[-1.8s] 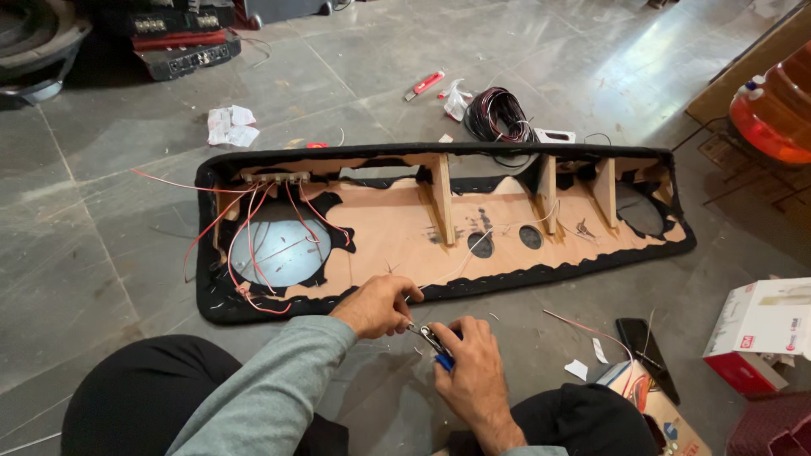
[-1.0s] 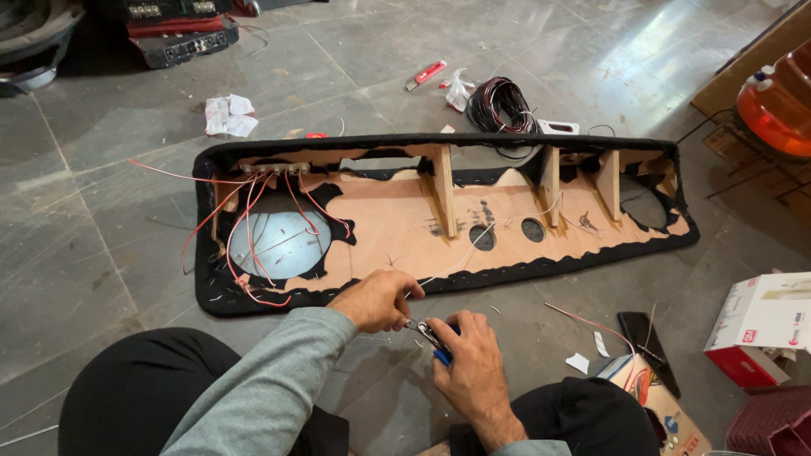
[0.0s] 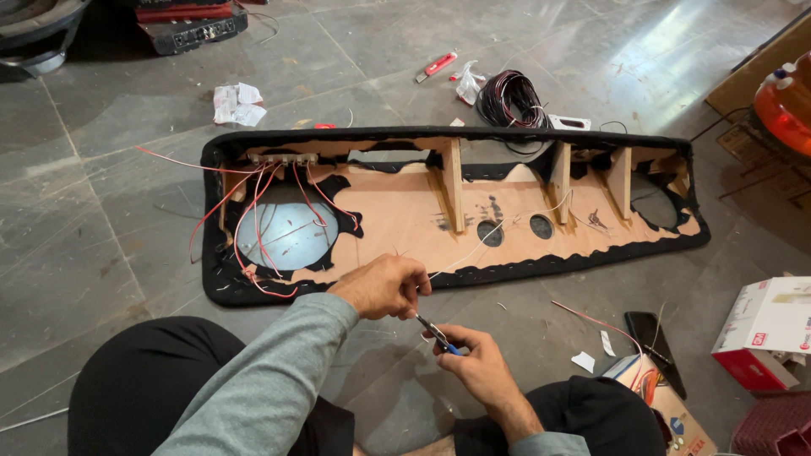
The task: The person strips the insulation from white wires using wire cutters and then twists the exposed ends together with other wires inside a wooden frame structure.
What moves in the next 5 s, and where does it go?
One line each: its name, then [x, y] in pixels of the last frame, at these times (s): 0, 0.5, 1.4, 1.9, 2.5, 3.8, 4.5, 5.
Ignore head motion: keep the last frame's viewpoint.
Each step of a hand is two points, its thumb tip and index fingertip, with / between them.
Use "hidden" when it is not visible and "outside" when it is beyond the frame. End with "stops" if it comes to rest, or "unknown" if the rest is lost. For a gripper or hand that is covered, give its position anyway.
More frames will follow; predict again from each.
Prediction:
blue-handled wire cutters: [438, 337] [440, 336] [445, 311] [442, 312] [434, 314] [432, 314] [428, 318] [431, 326]
white wire: [478, 247] [476, 247] [479, 251] [480, 253] [473, 249] [473, 249] [464, 253] [448, 260]
left hand: [409, 315]/[423, 295] [409, 308]/[421, 289] [416, 316]/[422, 296] [429, 311]/[423, 295] [413, 311]/[403, 290] [400, 294]/[398, 297] [378, 272]/[372, 274] [378, 309]/[378, 300]
right hand: [440, 361]/[426, 339] [441, 354]/[431, 334] [431, 307]/[423, 311] [429, 313]/[424, 313] [422, 313]/[427, 313] [418, 315]/[415, 321] [409, 320]/[412, 330] [414, 341]/[408, 324]

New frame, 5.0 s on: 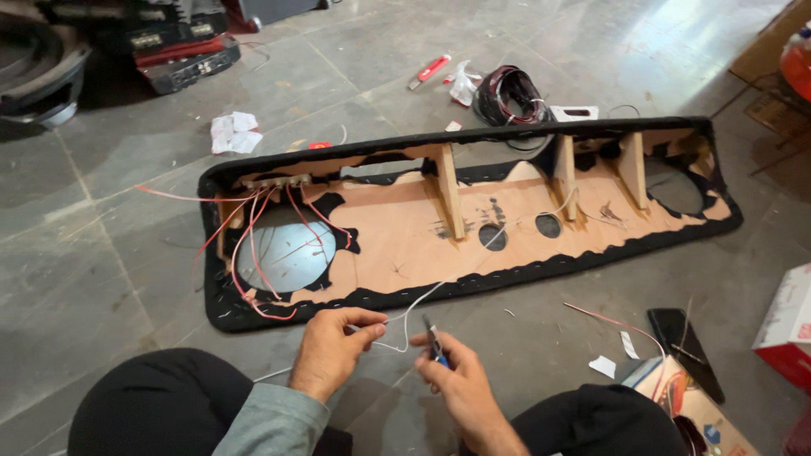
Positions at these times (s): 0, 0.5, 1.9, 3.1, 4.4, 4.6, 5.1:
blue-handled wire cutters: [436, 347] [404, 358] [401, 355] [448, 332] [423, 367] [423, 364] [417, 363]
left hand: [380, 332]/[381, 323] [382, 341]/[378, 332] [383, 336]/[380, 335] [394, 343]/[385, 344] stops
right hand: [418, 365]/[413, 346] [391, 379]/[380, 364] [393, 382]/[379, 361] [433, 328]/[426, 327] [421, 394]/[408, 376] [420, 391]/[405, 372] [416, 393]/[400, 375]

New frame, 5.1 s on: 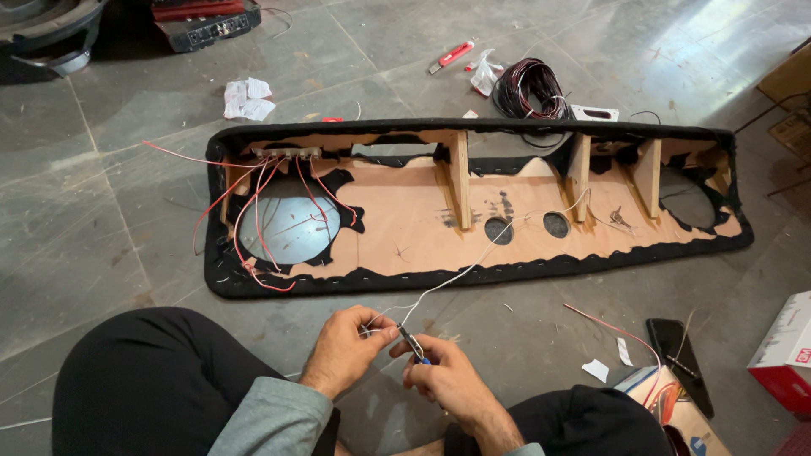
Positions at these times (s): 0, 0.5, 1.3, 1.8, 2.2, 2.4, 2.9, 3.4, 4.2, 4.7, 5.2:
blue-handled wire cutters: [414, 347] [413, 346] [409, 345] [409, 342] [409, 342] [410, 342] [455, 331] [434, 272] [422, 270] stops
white wire: [466, 270] [466, 269] [467, 268] [469, 270] [469, 270] [469, 270] [489, 246] stops
right hand: [411, 377]/[396, 358] [412, 378]/[395, 359] [395, 368]/[387, 348] [397, 367]/[386, 340] [398, 368]/[388, 342] [397, 365]/[382, 340] [447, 349]/[443, 319] [434, 286]/[437, 256] [422, 288]/[426, 247] stops

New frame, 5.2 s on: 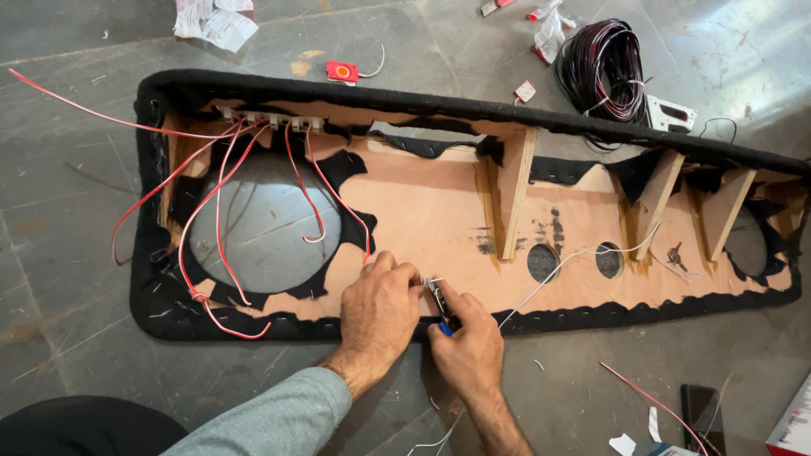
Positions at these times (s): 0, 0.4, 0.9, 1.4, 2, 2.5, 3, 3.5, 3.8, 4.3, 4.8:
blue-handled wire cutters: [442, 308] [479, 295] [436, 310] [434, 309] [435, 308] [433, 308] [432, 303] [432, 302] [437, 311] [576, 300] [535, 291]
right hand: [435, 329]/[441, 279] [460, 307]/[468, 268] [434, 334]/[447, 299] [430, 335]/[445, 305] [430, 335]/[445, 310] [428, 334]/[444, 306] [432, 330]/[444, 303] [432, 329]/[442, 300] [432, 326]/[444, 305] [553, 295]/[570, 288] [512, 298]/[539, 266]

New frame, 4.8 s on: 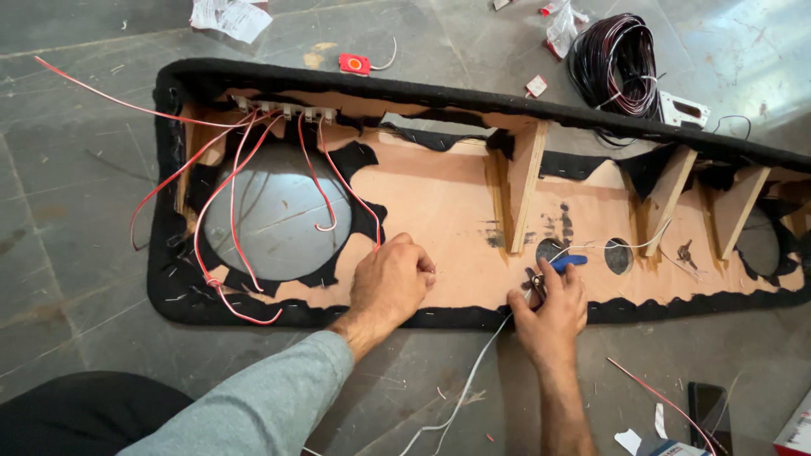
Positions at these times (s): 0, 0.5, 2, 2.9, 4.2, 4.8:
blue-handled wire cutters: [542, 280] [560, 294] stops
white wire: [502, 327] [497, 328] [521, 284] [477, 225] hidden hidden
left hand: [432, 279]/[426, 275] [427, 275]/[422, 274] [442, 290]/[427, 296] [420, 227]/[416, 230] [483, 233]/[470, 228] [475, 263]/[468, 239]
right hand: [518, 289]/[546, 257] [461, 446]/[433, 421] [488, 280]/[492, 267] [469, 247]/[481, 239] [406, 290]/[398, 283] [430, 268]/[411, 259]

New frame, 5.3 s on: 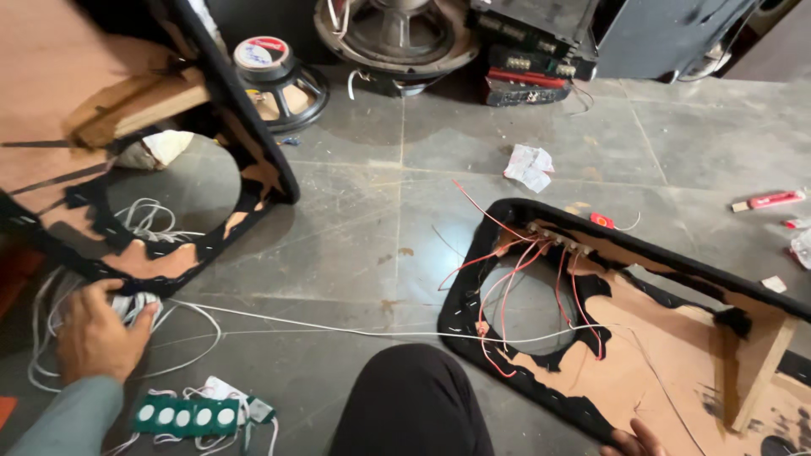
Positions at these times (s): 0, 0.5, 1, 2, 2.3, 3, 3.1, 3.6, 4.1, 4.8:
white wire: [659, 383] [659, 383] [659, 383] [659, 383] [719, 455] outside outside outside outside outside
bundle of white wire: [124, 310] [108, 291] [289, 237] [412, 274] stops
left hand: [153, 307]/[115, 290] [135, 323]/[94, 317] [235, 275]/[234, 237] [630, 350]/[623, 336] [647, 345]/[638, 342] [675, 392]/[662, 387] [663, 385]/[656, 381] [640, 376]/[637, 376] [640, 384]/[636, 387] [637, 391]/[634, 391]
right hand: [658, 417]/[620, 386] [664, 423]/[631, 396] [655, 442]/[627, 411] outside outside [678, 413]/[694, 390] [669, 408]/[682, 386] [663, 407]/[663, 404] [662, 409]/[655, 392] [665, 405]/[660, 399]

